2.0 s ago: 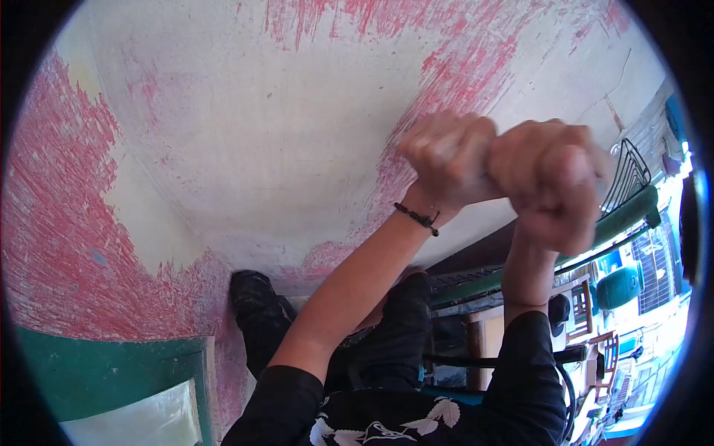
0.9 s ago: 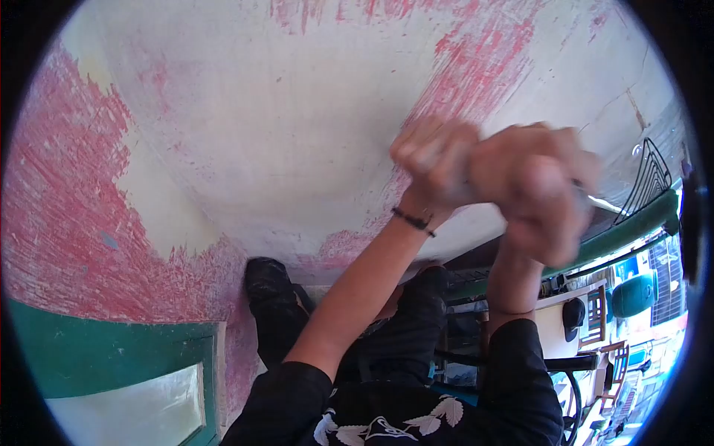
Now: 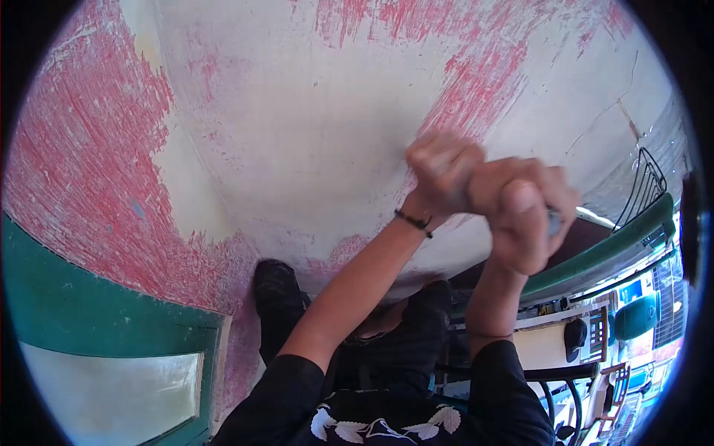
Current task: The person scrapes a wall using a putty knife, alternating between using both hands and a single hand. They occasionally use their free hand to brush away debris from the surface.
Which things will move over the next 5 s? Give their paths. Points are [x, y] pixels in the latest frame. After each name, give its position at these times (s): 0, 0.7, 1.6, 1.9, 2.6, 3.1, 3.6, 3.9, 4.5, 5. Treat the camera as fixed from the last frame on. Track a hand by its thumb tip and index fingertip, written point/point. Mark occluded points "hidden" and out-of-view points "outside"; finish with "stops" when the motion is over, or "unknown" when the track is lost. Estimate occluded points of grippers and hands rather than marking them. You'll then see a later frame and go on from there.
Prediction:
putty knife with red and black handle: [552, 222] [504, 224] [407, 257] [428, 256] [430, 266] [447, 238] [453, 228] [411, 264] [430, 244] [398, 272]
left hand: [489, 171]/[463, 172] [474, 171]/[452, 170] [414, 256]/[416, 228] [418, 257]/[437, 230] [435, 250]/[443, 242] [460, 221]/[463, 219] [464, 221]/[473, 209] [419, 252]/[426, 245] [437, 233]/[450, 225] [406, 257]/[415, 253]
right hand: [508, 184]/[496, 197] [487, 203]/[483, 214] [424, 284]/[428, 277] [423, 286]/[439, 276] [419, 276]/[438, 259] [437, 258]/[459, 234] [442, 252]/[465, 227] [404, 279]/[423, 260] [421, 263]/[441, 241] [389, 285]/[406, 267]

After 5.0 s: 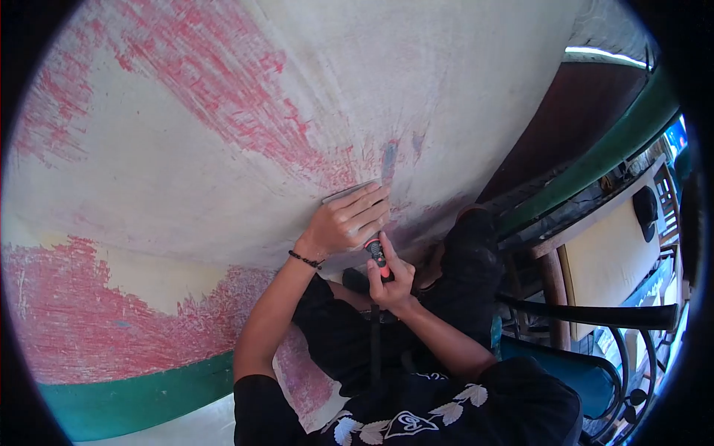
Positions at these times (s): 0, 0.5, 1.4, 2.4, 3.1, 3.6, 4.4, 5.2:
putty knife with red and black handle: [373, 244] [371, 223] [358, 223] [357, 226] [360, 225] [355, 213] [361, 221] [369, 220]
left hand: [373, 223]/[382, 214] [367, 250]/[362, 231] [360, 221]/[371, 222] [357, 224]/[370, 227] [360, 224]/[375, 228] [356, 210]/[368, 215] [359, 216]/[369, 222] [369, 215]/[379, 217]
right hand: [372, 262]/[383, 233] [380, 256]/[388, 231] [380, 264]/[380, 237] [378, 264]/[379, 238] [382, 264]/[382, 239] [382, 252]/[380, 226] [383, 256]/[381, 233] [392, 257]/[390, 235]

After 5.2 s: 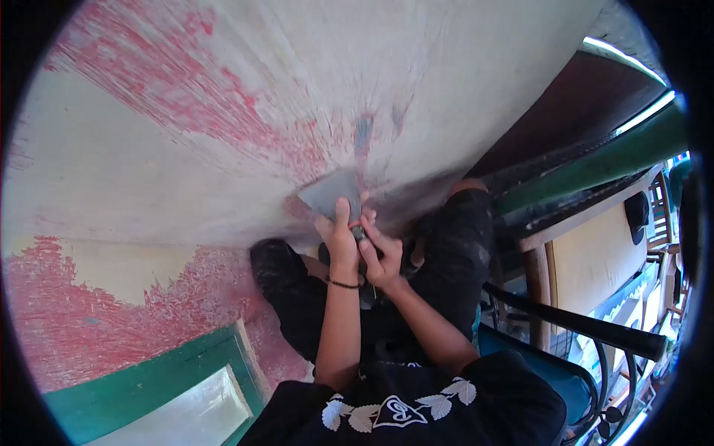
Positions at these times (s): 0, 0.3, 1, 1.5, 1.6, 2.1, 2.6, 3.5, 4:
putty knife with red and black handle: [340, 201] [348, 203] [347, 207] [346, 206] [346, 206] [343, 207] [337, 209] [333, 205] [363, 198]
left hand: [340, 196]/[353, 197] [345, 196]/[356, 199] [344, 193]/[353, 199] [342, 193]/[353, 198] [342, 193]/[354, 198] [337, 195]/[349, 201] [332, 199]/[342, 203] [327, 196]/[338, 199] [361, 185]/[371, 186]
right hand: [365, 241]/[363, 217] [369, 243]/[367, 220] [366, 244]/[365, 222] [364, 242]/[363, 221] [364, 242]/[363, 221] [362, 241]/[360, 221] [357, 245]/[356, 224] [357, 241]/[353, 221] [379, 239]/[381, 217]

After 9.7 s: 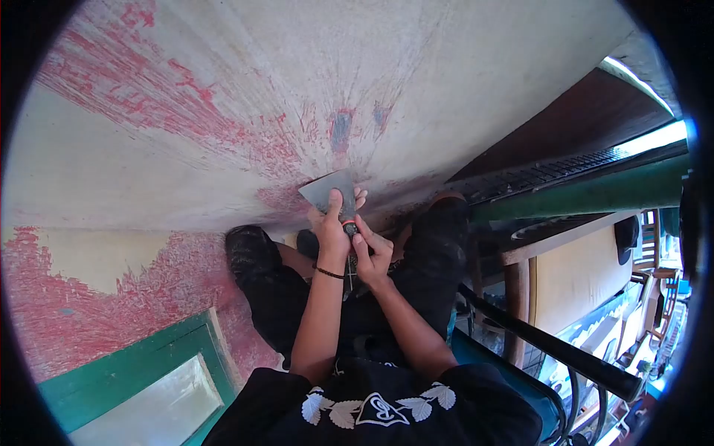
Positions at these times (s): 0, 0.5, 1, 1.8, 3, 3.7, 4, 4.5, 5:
putty knife with red and black handle: [339, 200] [336, 192] [338, 194] [335, 185] [286, 215] [266, 214] [270, 217] [218, 201] [228, 190]
left hand: [334, 187]/[343, 185] [332, 181]/[342, 177] [333, 186]/[340, 181] [332, 175]/[341, 171] [274, 207]/[288, 200] [254, 208]/[268, 195] [259, 210]/[269, 198] [202, 198]/[215, 179] [212, 187]/[226, 169]
right hand: [358, 235]/[358, 216] [358, 231]/[358, 209] [360, 232]/[359, 212] [358, 224]/[356, 204] [311, 258]/[313, 235] [293, 251]/[291, 228] [295, 252]/[293, 230] [257, 244]/[252, 215] [264, 237]/[259, 207]

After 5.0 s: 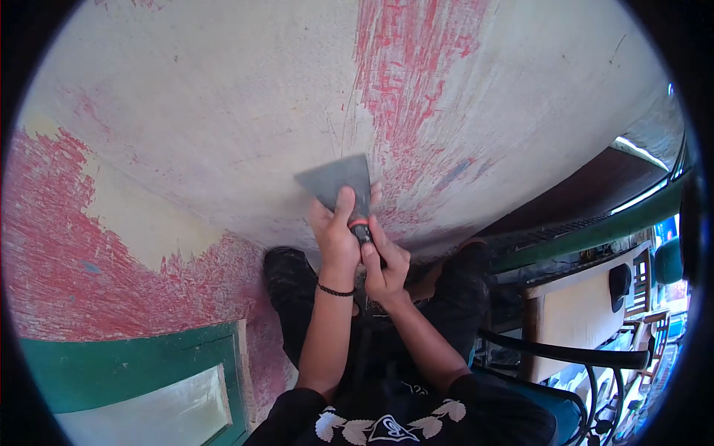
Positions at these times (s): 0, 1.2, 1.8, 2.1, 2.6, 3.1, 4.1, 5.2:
putty knife with red and black handle: [349, 196] [352, 226] [341, 207] [350, 233] [349, 230] [342, 211] [347, 227] [342, 211]
left hand: [345, 187]/[350, 177] [349, 219]/[349, 209] [338, 200]/[336, 187] [351, 224]/[348, 213] [349, 220]/[348, 211] [338, 202]/[335, 186] [342, 215]/[343, 209] [333, 199]/[327, 189]
right hand: [368, 246]/[371, 218] [367, 267]/[369, 243] [362, 260]/[362, 231] [366, 272]/[368, 248] [363, 268]/[365, 245] [368, 266]/[366, 235] [369, 262]/[366, 240] [366, 258]/[366, 231]

